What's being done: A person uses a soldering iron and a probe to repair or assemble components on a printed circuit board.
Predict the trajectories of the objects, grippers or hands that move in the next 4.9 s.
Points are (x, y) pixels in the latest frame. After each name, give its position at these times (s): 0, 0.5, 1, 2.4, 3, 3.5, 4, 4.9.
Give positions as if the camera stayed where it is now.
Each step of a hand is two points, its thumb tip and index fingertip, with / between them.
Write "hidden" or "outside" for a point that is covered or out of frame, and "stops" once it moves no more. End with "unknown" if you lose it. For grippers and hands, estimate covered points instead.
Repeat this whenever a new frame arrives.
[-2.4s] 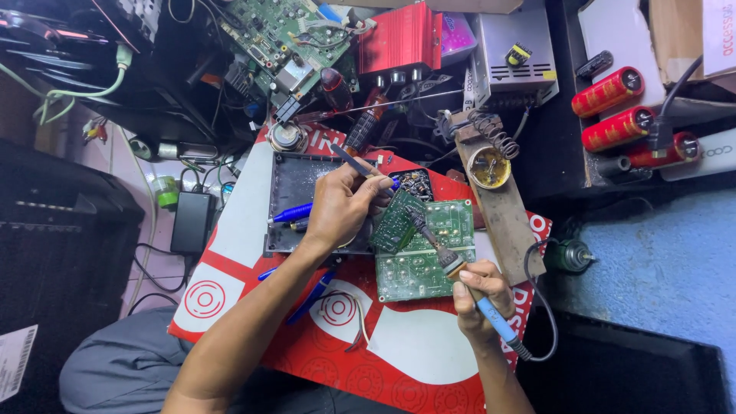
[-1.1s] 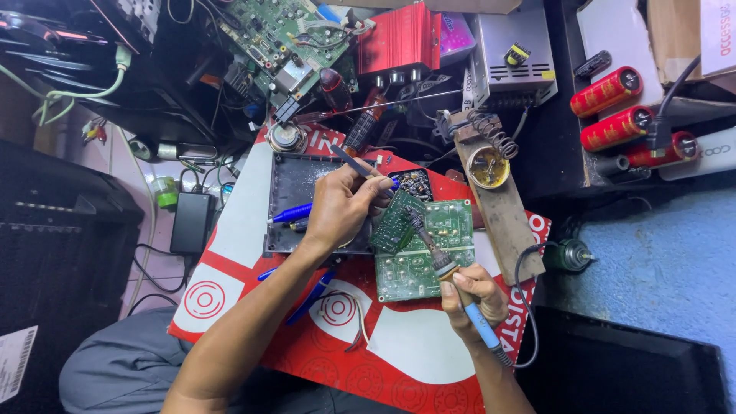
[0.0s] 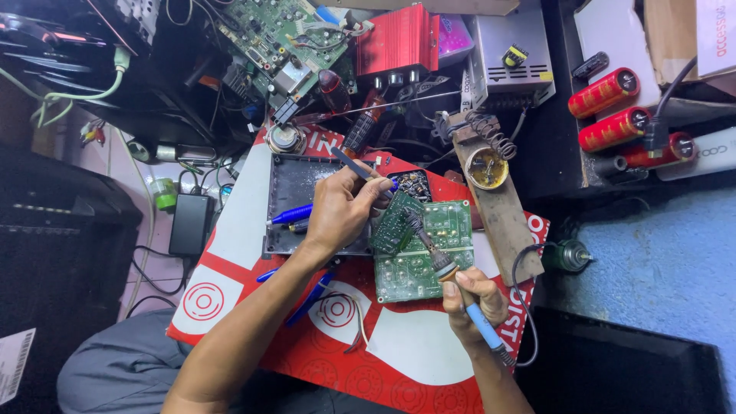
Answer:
right hand: (451, 283)/(457, 284) (451, 283)/(458, 285) (454, 284)/(460, 287) (451, 283)/(459, 287) (448, 285)/(456, 288) (435, 288)/(439, 289) (440, 288)/(445, 289) (444, 285)/(450, 289)

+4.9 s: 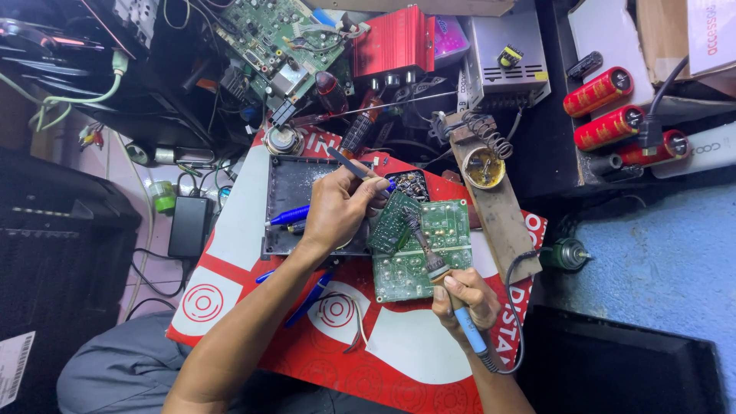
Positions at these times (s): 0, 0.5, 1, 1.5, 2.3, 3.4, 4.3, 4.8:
blue-handled soldering iron: (449, 290) (450, 290) (446, 291) (443, 292) (465, 285) (449, 289) (453, 287) (456, 286)
right hand: (442, 284)/(448, 288) (443, 287)/(450, 289) (437, 287)/(446, 291) (435, 287)/(445, 291) (464, 284)/(470, 282) (439, 286)/(448, 289) (447, 283)/(452, 285) (447, 281)/(455, 283)

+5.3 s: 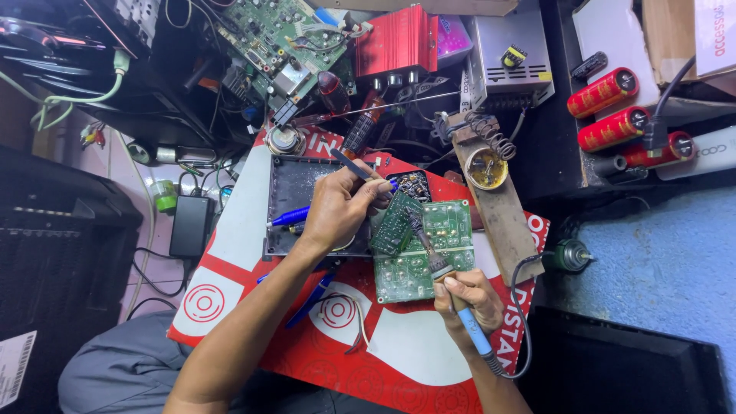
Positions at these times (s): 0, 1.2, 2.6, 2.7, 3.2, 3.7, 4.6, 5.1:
blue-handled soldering iron: (451, 289) (448, 290) (445, 291) (450, 291) (464, 277) (436, 205) (471, 217) (472, 216)
small green circuit board: (396, 224) (397, 225) (401, 229) (403, 229) (400, 228) (402, 230) (433, 237) (444, 246)
metal tweezers: (357, 169) (359, 171) (357, 177) (358, 175) (357, 174) (361, 176) (385, 251) (394, 285)
left hand: (384, 182)/(384, 190) (389, 183)/(385, 191) (382, 182)/(387, 184) (382, 181)/(387, 181) (381, 180)/(387, 181) (385, 184)/(391, 179) (423, 239)/(425, 232) (425, 261)/(427, 253)
right hand: (437, 287)/(448, 287) (438, 286)/(447, 289) (434, 287)/(444, 290) (439, 288)/(448, 290) (445, 307)/(453, 270) (394, 264)/(419, 212) (405, 254)/(455, 230) (404, 249)/(463, 214)

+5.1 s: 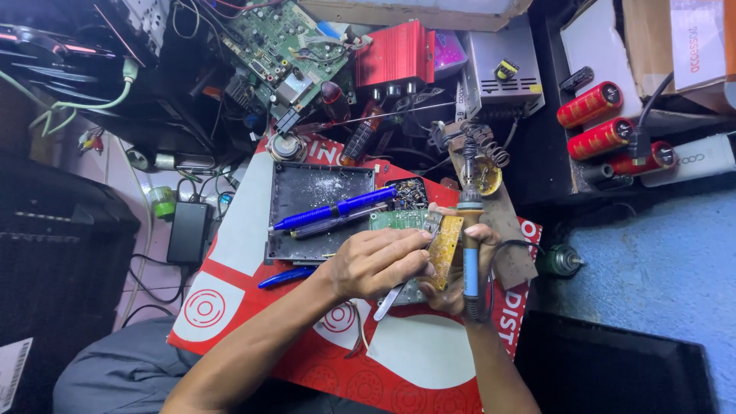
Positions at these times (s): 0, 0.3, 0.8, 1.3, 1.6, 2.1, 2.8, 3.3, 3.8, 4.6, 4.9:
metal tweezers: (397, 289) (404, 301) (409, 294) (412, 302) (416, 307) (419, 309) (411, 291) (388, 225) (405, 272) (399, 251) (393, 230)
left hand: (427, 265)/(428, 257) (426, 276)/(432, 270) (427, 272)/(436, 262) (431, 276)/(439, 264) (436, 277)/(443, 267) (435, 281)/(443, 269) (426, 268)/(438, 254) (421, 236)/(416, 220) (425, 260)/(431, 252) (427, 244)/(433, 242) (418, 232)/(418, 230)
right hand: (405, 254)/(462, 220) (407, 246)/(460, 219) (410, 246)/(469, 229) (403, 276)/(464, 234) (418, 299)/(465, 239) (410, 290)/(465, 239) (418, 289)/(460, 240) (455, 301)/(467, 239) (448, 300)/(462, 238) (433, 298)/(458, 237) (423, 291)/(456, 236)

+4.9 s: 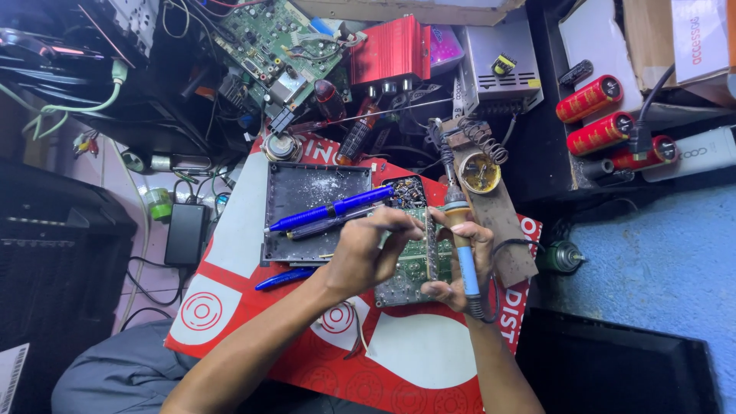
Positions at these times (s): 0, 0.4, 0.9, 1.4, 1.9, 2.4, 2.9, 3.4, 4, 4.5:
blue-handled soldering iron: (459, 222) (455, 222) (463, 229) (509, 234) (505, 245) (504, 244) (503, 244) (503, 244) (497, 260) (500, 253)
small green circuit board: (431, 245) (417, 237) (403, 236) stops
metal tweezers: (389, 228) (367, 183) stops
left hand: (415, 230)/(414, 228) (400, 200)/(398, 199) (395, 202)/(391, 201) stops
right hand: (420, 289)/(454, 233) (396, 279)/(445, 234) (441, 254)/(446, 239) (515, 234)/(514, 229) (526, 239)/(508, 247) (522, 236)/(505, 247) (522, 236)/(506, 247) (522, 239)/(507, 249) (506, 256)/(497, 257) (517, 246)/(503, 253)

